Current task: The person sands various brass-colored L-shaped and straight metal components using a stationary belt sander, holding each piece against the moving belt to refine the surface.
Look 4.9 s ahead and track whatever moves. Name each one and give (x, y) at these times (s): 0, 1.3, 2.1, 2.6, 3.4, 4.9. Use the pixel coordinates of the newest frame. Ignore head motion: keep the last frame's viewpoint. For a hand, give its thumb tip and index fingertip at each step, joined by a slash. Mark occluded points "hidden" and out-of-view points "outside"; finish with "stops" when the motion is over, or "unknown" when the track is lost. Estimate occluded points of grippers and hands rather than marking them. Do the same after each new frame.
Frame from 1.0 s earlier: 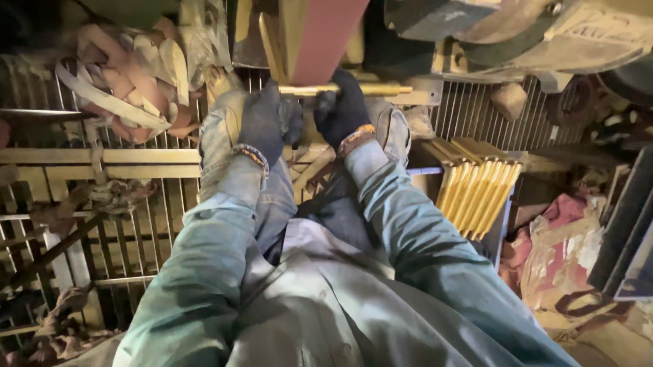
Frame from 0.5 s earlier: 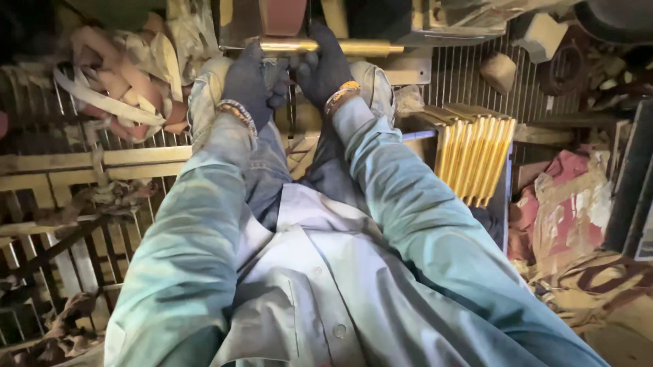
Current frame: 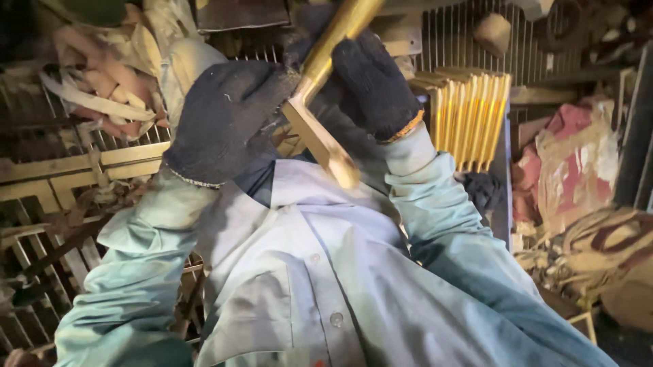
brass L-shaped lever handle: (326, 53) (202, 19) (207, 26) (197, 13) (202, 31) (125, 24)
left hand: (270, 132)/(284, 78) (187, 1)/outside (230, 38)/outside (218, 24)/outside (194, 16)/(208, 10) (200, 72)/(194, 57)
right hand: (339, 47)/(315, 23) (272, 23)/(254, 18) (278, 27)/(271, 30) (277, 51)/(263, 16) (264, 68)/(260, 36) (292, 38)/(281, 25)

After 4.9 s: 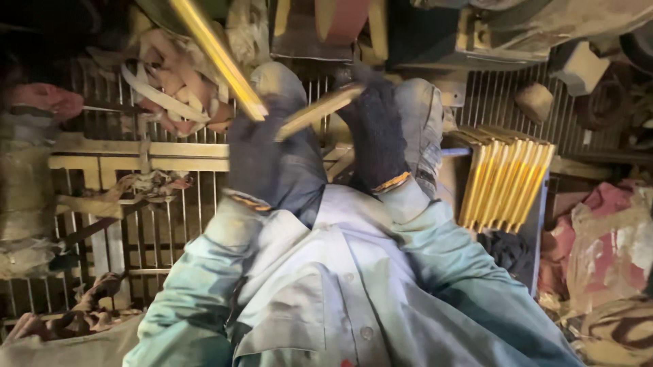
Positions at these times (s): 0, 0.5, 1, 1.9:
right hand: (364, 101)/(356, 88) (333, 140)/(326, 117) (332, 130)/(323, 113) (375, 171)/(371, 139)

